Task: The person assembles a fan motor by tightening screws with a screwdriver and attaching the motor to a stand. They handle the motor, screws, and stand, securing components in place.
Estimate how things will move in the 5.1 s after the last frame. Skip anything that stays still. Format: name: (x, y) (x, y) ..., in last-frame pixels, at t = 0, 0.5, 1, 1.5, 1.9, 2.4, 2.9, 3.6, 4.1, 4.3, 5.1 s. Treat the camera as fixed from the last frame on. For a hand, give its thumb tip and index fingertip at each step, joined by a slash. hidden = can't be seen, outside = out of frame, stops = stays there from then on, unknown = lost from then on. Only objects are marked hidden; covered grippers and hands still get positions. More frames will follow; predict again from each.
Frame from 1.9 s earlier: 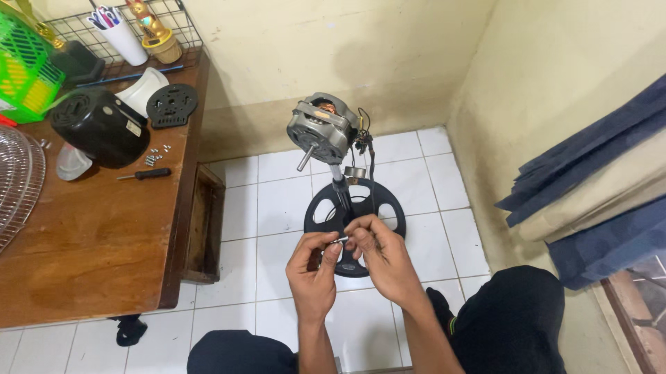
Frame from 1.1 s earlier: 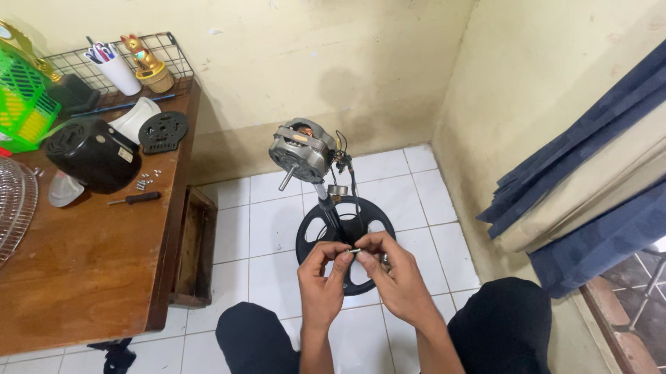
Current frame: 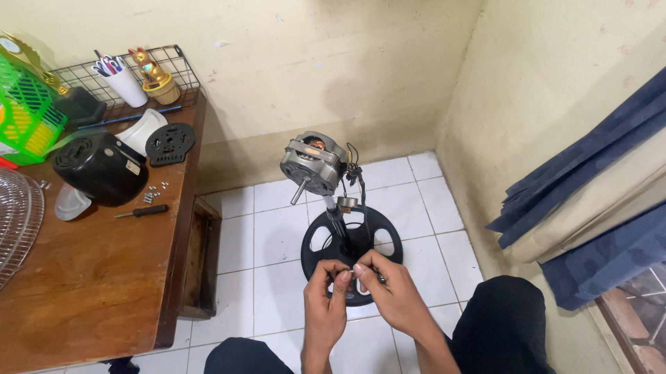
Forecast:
silver bolt: (352, 270) (347, 276) (342, 280) (338, 279) (336, 278) (340, 281) (346, 273) (343, 279) stops
left hand: (347, 270)/(348, 273) (335, 270)/(341, 277) (333, 273)/(341, 282) (332, 276)/(339, 285) (324, 284)/(333, 267) (333, 276)/(336, 278) (343, 276)/(345, 267) (340, 282)/(342, 271) (343, 287)/(345, 282) (341, 286)/(343, 280) (337, 284)/(339, 281)
right hand: (359, 267)/(360, 278) (354, 273)/(353, 270) (346, 277)/(347, 281) (348, 272)/(352, 289) (351, 273)/(353, 282) (346, 277)/(349, 283) (354, 271)/(355, 276) (351, 277)/(354, 284) (355, 272)/(359, 287) (351, 278)/(356, 284) (348, 281)/(351, 284)

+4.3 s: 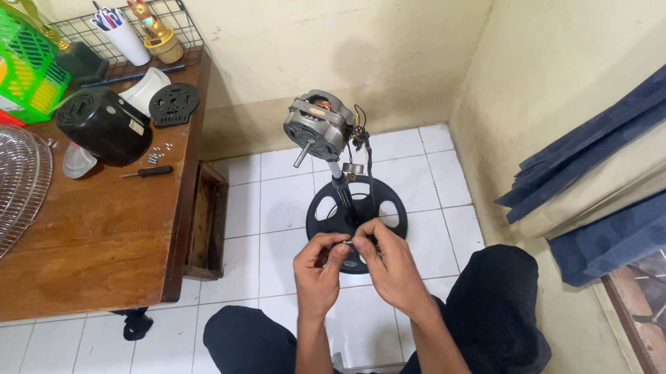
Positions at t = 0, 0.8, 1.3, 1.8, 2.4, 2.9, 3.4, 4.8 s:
silver bolt: (348, 242) (347, 242) (341, 247) (359, 232) (352, 237) (346, 235) (351, 236) (347, 122)
left hand: (346, 246)/(348, 240) (342, 243)/(344, 240) (327, 236)/(335, 254) (316, 236)/(327, 244) (343, 237)/(348, 230) (339, 230)/(344, 228) (341, 228)/(347, 223) (301, 70)/(300, 79)
right hand: (356, 238)/(361, 244) (353, 240)/(356, 243) (343, 247)/(347, 246) (366, 236)/(365, 229) (358, 247)/(363, 239) (360, 241)/(353, 234) (357, 246)/(358, 236) (350, 130)/(355, 127)

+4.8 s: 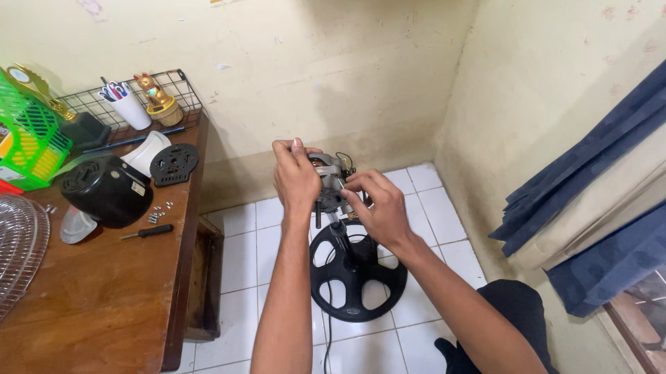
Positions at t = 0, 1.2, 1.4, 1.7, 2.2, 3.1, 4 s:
left hand: (297, 139)/(296, 146) (295, 138)/(296, 147) (296, 138)/(296, 147) (297, 138)/(297, 149) (267, 147)/(273, 150) (298, 231)/(298, 225) (359, 284)/(345, 267)
right hand: (345, 191)/(349, 187) (338, 180)/(339, 164) (339, 178)/(340, 163) (337, 180)/(341, 166) (329, 189)/(339, 181) (333, 207)/(340, 197) (365, 286)/(359, 278)

